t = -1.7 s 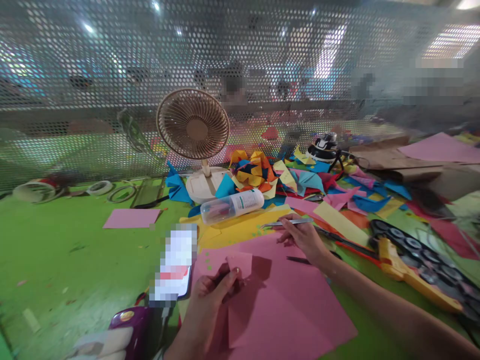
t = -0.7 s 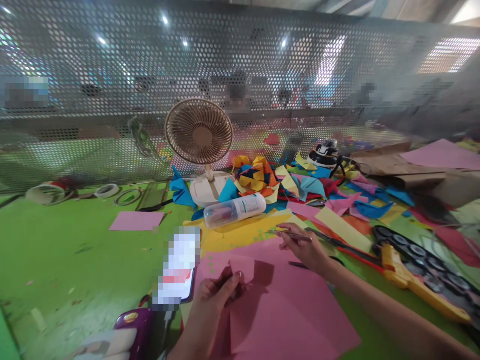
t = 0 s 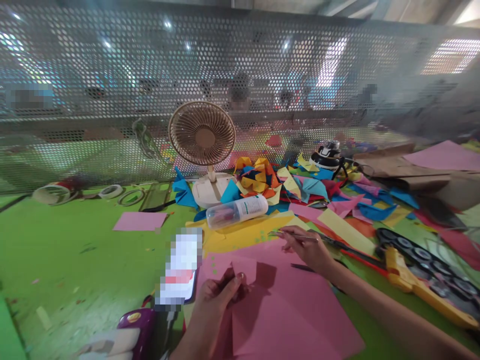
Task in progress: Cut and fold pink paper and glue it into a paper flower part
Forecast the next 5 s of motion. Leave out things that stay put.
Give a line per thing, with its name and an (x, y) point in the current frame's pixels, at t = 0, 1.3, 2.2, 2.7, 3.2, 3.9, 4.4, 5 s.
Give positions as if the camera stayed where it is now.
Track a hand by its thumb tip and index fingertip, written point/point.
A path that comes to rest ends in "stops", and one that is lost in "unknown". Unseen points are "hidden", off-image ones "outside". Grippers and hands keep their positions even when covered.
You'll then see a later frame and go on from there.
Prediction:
small pink paper piece: (245, 270) (245, 277) (249, 279) (251, 280) (255, 281) stops
metal tweezers: (295, 236) (284, 265) (294, 276) (294, 272) (297, 266) stops
left hand: (245, 277)/(245, 279) (252, 284)/(245, 282) (252, 286)/(242, 279) (252, 288)/(246, 285) (255, 289)/(249, 286) (257, 290)/(251, 292) (257, 291)/(251, 294) (256, 291)/(250, 287)
right hand: (285, 235)/(280, 232) (280, 260)/(276, 267) (283, 278)/(279, 268) (284, 270)/(279, 262) (287, 262)/(283, 255) (286, 264)/(284, 260) stops

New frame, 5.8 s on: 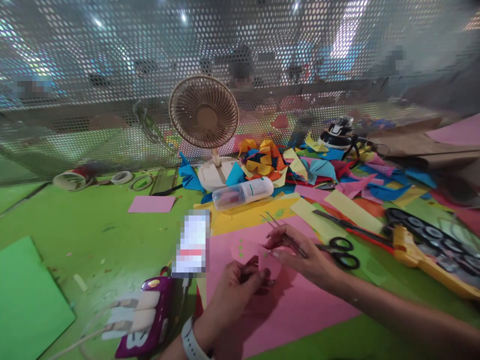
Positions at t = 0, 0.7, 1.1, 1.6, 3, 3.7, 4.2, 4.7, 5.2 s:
left hand: (270, 271)/(266, 280) (270, 272)/(267, 280) (272, 274)/(269, 281) (271, 273)/(270, 283) (273, 273)/(264, 278) (269, 273)/(261, 274) (269, 267)/(261, 279) (263, 267)/(263, 262) (260, 264)/(261, 266)
right hand: (275, 252)/(272, 240) (274, 254)/(271, 238) (273, 256)/(270, 240) (272, 258)/(269, 242) (273, 259)/(268, 244) (272, 256)/(267, 244) (274, 261)/(269, 249) (275, 260)/(272, 247) (275, 264)/(271, 251)

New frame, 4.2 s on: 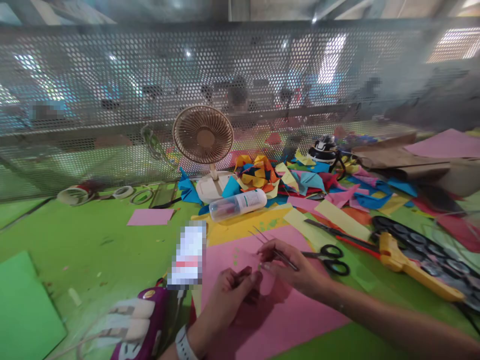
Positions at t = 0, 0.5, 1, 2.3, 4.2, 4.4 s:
small pink paper piece: (263, 273) (257, 267) (257, 270) (263, 274) (246, 259) (247, 258)
metal tweezers: (275, 250) (279, 252) (277, 254) (283, 253) (282, 278) (282, 278)
yellow hot glue gun: (409, 266) (409, 266) (409, 266) (409, 266) hidden (325, 247)
left hand: (261, 274)/(255, 287) (256, 274)/(257, 270) (253, 272)/(255, 274) (262, 284)/(257, 278) (246, 265)/(241, 261) (246, 266)/(242, 263)
right hand: (266, 267)/(262, 256) (268, 267)/(264, 255) (268, 271)/(264, 258) (274, 273)/(267, 257) unknown

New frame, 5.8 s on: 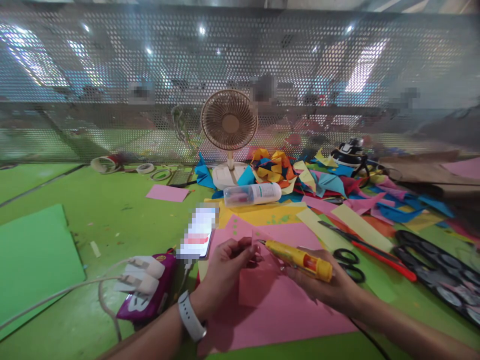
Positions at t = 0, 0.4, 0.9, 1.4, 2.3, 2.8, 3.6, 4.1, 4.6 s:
small pink paper piece: (259, 245) (259, 245) (260, 245) (260, 244) (257, 237) (256, 235) (251, 233) stops
metal tweezers: (289, 265) (289, 265) (289, 265) (289, 265) (289, 265) (289, 265) (313, 249) (306, 235) (307, 208)
yellow hot glue gun: (299, 259) (299, 259) (299, 259) (299, 260) (392, 276) (440, 285) (448, 298) stops
left hand: (261, 247)/(257, 247) (260, 247)/(258, 247) (261, 248)/(258, 247) (260, 247)/(259, 248) (255, 241)/(251, 238) (252, 239)/(248, 236) (247, 235)/(244, 233) stops

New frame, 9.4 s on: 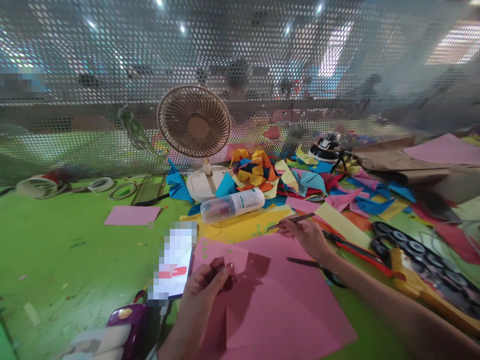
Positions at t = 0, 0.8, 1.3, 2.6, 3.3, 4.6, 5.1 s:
small pink paper piece: (236, 260) (236, 260) (236, 260) (241, 268) (246, 272) (250, 273) (250, 274)
metal tweezers: (292, 221) (290, 225) (288, 227) (279, 250) stops
left hand: (233, 268)/(227, 263) (231, 268)/(228, 263) (231, 268)/(229, 264) (241, 274)/(234, 272) (245, 279)/(237, 274) (249, 283)/(242, 274) (251, 283)/(243, 282)
right hand: (285, 221)/(280, 225) (284, 226)/(278, 231) (282, 227)/(277, 233) (276, 249)/(269, 254) (275, 250)/(269, 257) (277, 245)/(271, 254) (277, 247)/(272, 253)

